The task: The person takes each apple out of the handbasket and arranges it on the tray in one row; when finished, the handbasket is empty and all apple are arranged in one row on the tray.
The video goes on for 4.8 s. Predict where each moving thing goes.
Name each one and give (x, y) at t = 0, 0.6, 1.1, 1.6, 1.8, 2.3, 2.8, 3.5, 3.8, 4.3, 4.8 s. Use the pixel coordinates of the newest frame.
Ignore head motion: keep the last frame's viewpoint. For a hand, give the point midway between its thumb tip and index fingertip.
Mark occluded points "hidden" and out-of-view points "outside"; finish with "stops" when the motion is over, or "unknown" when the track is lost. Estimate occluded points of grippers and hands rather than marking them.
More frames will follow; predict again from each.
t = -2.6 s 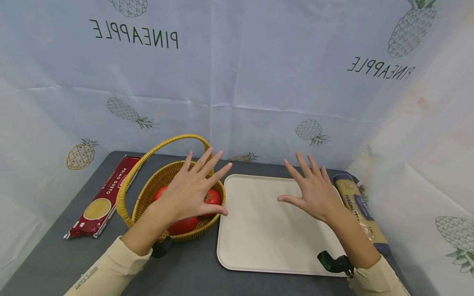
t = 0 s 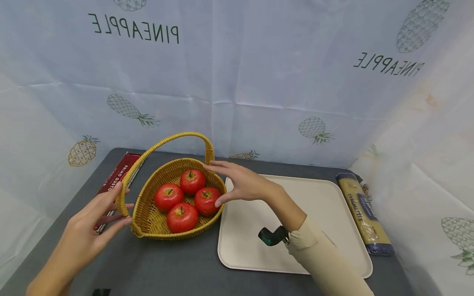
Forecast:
right hand: (208, 187) (204, 193) (200, 192) (196, 194) (195, 196) (196, 201) (197, 205) (197, 208) (198, 206) (197, 210) (197, 210)

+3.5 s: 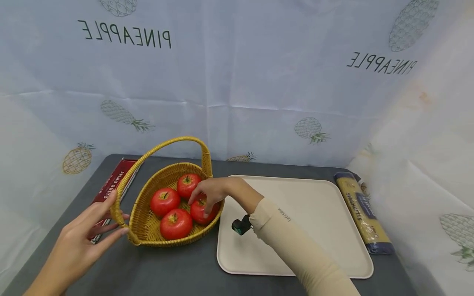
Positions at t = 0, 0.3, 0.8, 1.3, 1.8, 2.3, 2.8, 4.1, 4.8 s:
red apple: (204, 210) (204, 210) (200, 211) (200, 212) (200, 212) (201, 209) (201, 205) (212, 189) (239, 182)
right hand: (195, 213) (196, 211) (195, 215) (194, 215) (195, 216) (194, 214) (196, 209) (209, 192) (237, 185)

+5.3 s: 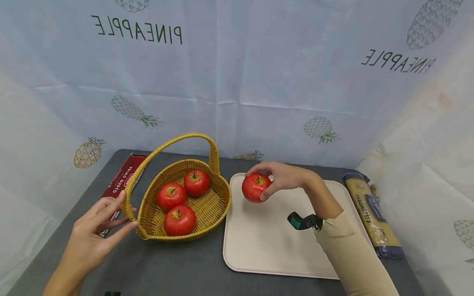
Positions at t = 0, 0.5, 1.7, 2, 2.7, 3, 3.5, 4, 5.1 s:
red apple: (256, 187) (256, 192) (248, 205) stops
right hand: (254, 190) (255, 195) (245, 209) (243, 208) (242, 209) (243, 209) (242, 209) (244, 200) (222, 191)

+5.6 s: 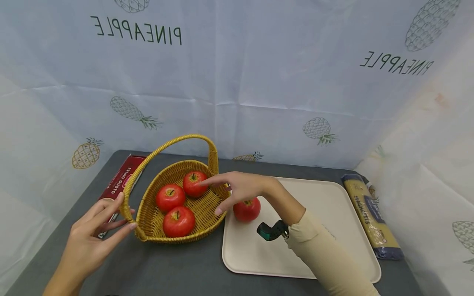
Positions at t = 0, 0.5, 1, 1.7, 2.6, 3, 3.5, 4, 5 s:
right hand: (204, 201) (191, 207) (181, 213) (172, 214) (172, 223) (172, 225) stops

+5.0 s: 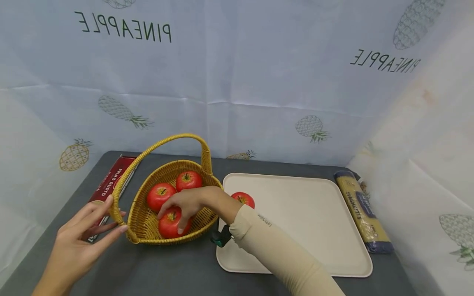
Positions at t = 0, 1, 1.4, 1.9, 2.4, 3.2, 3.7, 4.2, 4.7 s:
red apple: (174, 224) (173, 224) (175, 222) (180, 216) (186, 209) (201, 200) (217, 193) (238, 188) (252, 185)
right hand: (165, 229) (167, 230) (169, 229) (175, 221) (181, 214) (195, 206) (213, 197) (234, 192) (249, 191)

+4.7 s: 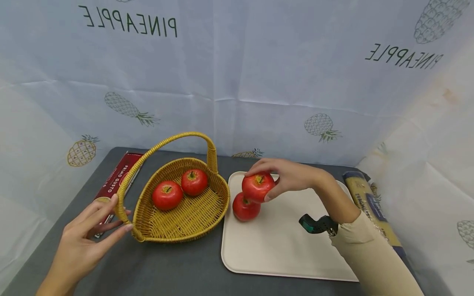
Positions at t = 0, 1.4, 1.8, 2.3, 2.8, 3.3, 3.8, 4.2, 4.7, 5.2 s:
red apple: (258, 186) (277, 202) (277, 206) stops
right hand: (256, 192) (275, 205) (275, 208) (274, 210) (275, 209) (275, 210) (275, 210) (275, 210) (274, 204) (258, 192)

